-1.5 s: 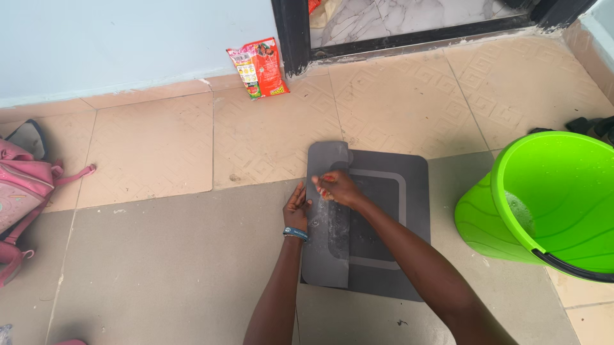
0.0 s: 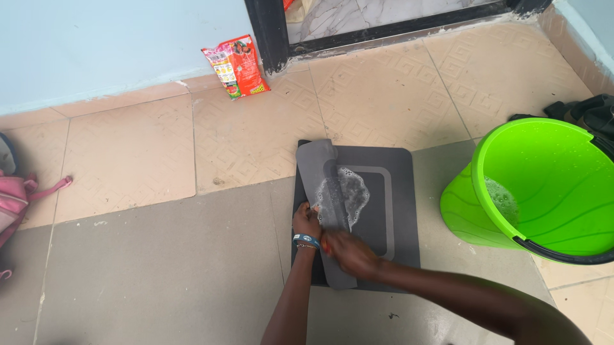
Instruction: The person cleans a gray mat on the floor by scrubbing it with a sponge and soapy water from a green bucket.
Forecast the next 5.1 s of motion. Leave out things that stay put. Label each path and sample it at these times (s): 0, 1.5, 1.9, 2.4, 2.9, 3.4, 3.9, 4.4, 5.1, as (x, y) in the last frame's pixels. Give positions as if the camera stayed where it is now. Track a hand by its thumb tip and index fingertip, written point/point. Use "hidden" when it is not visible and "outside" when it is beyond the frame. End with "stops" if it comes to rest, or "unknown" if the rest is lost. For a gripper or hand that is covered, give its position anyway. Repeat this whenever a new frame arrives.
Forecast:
gray floor mat: (357, 217) (354, 217) (353, 216) (351, 216) (351, 217) (346, 211) stops
red and yellow sponge: (328, 245) (307, 191) (306, 187) (297, 161) (291, 153) (290, 149) (296, 152) (293, 163) (293, 149)
left hand: (316, 209)/(309, 205) (310, 211)/(291, 193) (314, 207)/(294, 187) (322, 199)/(299, 184) (321, 203)/(301, 185) (318, 196)/(295, 180) stops
right hand: (335, 252)/(324, 233) (320, 196)/(306, 185) (311, 189)/(301, 176) (302, 164)/(293, 153) (297, 154)/(288, 145) (303, 154)/(292, 141) (308, 155)/(296, 144) (303, 164)/(291, 155) (303, 150)/(293, 141)

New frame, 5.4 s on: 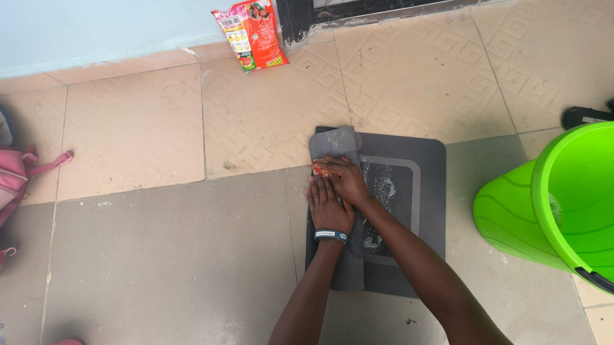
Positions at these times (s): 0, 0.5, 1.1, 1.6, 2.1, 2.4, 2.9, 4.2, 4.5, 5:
red and yellow sponge: (319, 170) (318, 159) (315, 167) (309, 154) (308, 141) (336, 169) (338, 153) (326, 160) (321, 129) (317, 127)
right hand: (327, 173)/(317, 164) (322, 161)/(312, 148) (318, 166)/(309, 156) (317, 155)/(311, 143) (315, 143)/(307, 131) (345, 172)/(335, 160) (350, 169)/(341, 150) (333, 168)/(324, 156) (328, 131)/(322, 120) (321, 131)/(314, 121)

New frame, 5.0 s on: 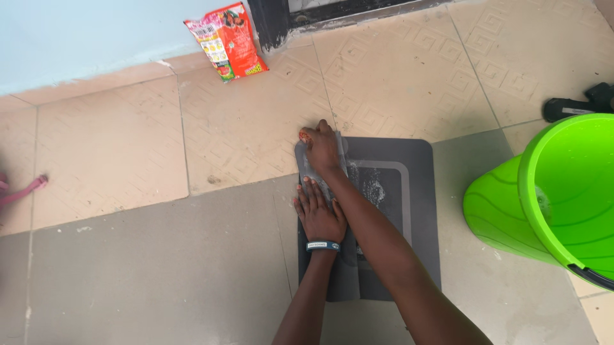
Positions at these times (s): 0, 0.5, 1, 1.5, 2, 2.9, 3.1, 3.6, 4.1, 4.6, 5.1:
red and yellow sponge: (305, 136) (314, 163) (312, 167) (310, 166) (317, 160) (331, 149) (333, 144) (336, 137) (337, 151) (333, 162) (328, 170)
left hand: (334, 200)/(311, 181) (337, 201)/(311, 181) (336, 203)/(313, 181) (336, 203)/(311, 184) (334, 203)/(312, 181) (334, 198)/(311, 182) (338, 198)/(311, 182) (336, 196)/(311, 180) (335, 198)/(311, 181) (337, 200)/(312, 182) (348, 205)/(326, 178)
right hand: (310, 140)/(302, 130) (320, 170)/(315, 159) (309, 168)/(312, 164) (307, 164)/(314, 164) (311, 171)/(319, 171) (339, 153)/(334, 145) (338, 147)/(337, 137) (338, 141)/(338, 128) (339, 154)/(336, 142) (339, 164)/(335, 152) (331, 176)/(328, 165)

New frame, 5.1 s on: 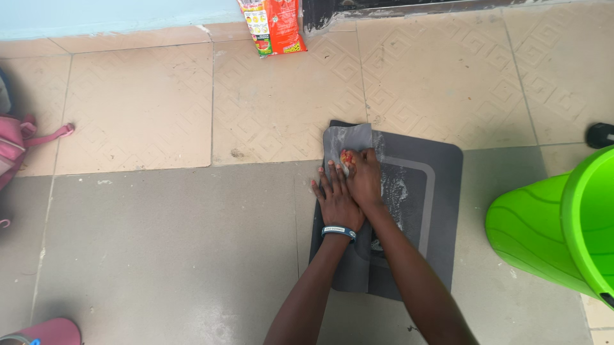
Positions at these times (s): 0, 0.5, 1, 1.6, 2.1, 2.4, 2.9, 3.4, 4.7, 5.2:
red and yellow sponge: (348, 158) (341, 159) (329, 144) (322, 152) (324, 136) (330, 138) (343, 157) (354, 158) (383, 167) (383, 167)
left hand: (365, 196)/(345, 166) (364, 197)/(341, 165) (369, 191)/(337, 166) (374, 200)/(347, 168) (373, 195)/(345, 169) (376, 201)/(347, 167) (374, 196)/(344, 165) (376, 197)/(348, 165) (381, 207)/(354, 173) (385, 210)/(354, 174)
right hand: (351, 165)/(349, 153) (349, 165)/(344, 152) (339, 144)/(332, 136) (327, 159)/(322, 150) (329, 138)/(325, 129) (335, 144)/(330, 135) (346, 159)/(342, 150) (358, 164)/(357, 152) (414, 294)/(420, 234) (412, 323)/(423, 248)

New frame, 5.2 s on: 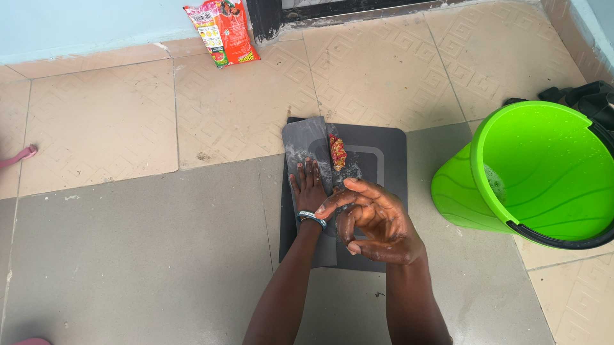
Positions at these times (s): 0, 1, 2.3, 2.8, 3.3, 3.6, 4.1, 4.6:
red and yellow sponge: (338, 151) (338, 151) (338, 151) (338, 151) (330, 142) (318, 166) (309, 147) (305, 148)
left hand: (343, 189)/(313, 161) (337, 187)/(312, 160) (337, 187)/(311, 160) (336, 187)/(310, 158) (331, 185)/(310, 160) (332, 187)/(315, 162) (333, 191)/(306, 167) (334, 197)/(302, 174)
right hand: (353, 247)/(349, 179) (349, 249)/(361, 169) (355, 244)/(360, 168) (345, 177)/(350, 141) (331, 152)/(332, 133) (317, 174)/(317, 164) (306, 146)/(313, 148) (301, 148)/(308, 150)

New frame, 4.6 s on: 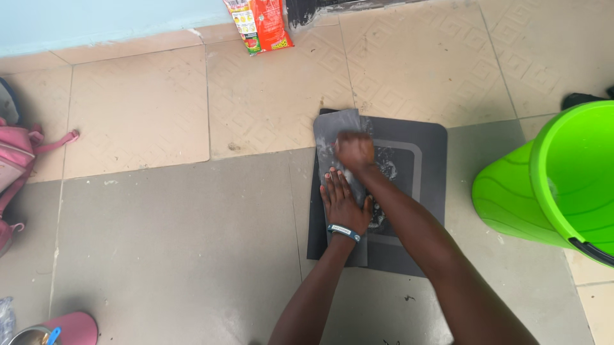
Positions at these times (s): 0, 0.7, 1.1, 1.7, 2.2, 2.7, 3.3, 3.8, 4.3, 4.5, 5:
red and yellow sponge: (340, 145) (348, 198) (323, 160) (323, 155) (326, 180) (327, 179) (329, 178) (327, 186) (324, 192) (322, 180) (327, 195)
left hand: (369, 198)/(336, 173) (325, 201)/(317, 189) (316, 198)/(312, 188) (326, 191)/(322, 196) (327, 189)/(316, 184) (325, 189)/(321, 191) (323, 186)/(321, 192) (322, 185)/(318, 189) stops
right hand: (335, 144)/(342, 147) (354, 205)/(342, 195) (335, 165)/(324, 153) (333, 159)/(328, 143) (338, 191)/(330, 181) (341, 196)/(330, 189) (337, 188)/(333, 172) (340, 197)/(333, 182) (338, 204)/(333, 196) (334, 186)/(331, 174) (339, 204)/(332, 192)

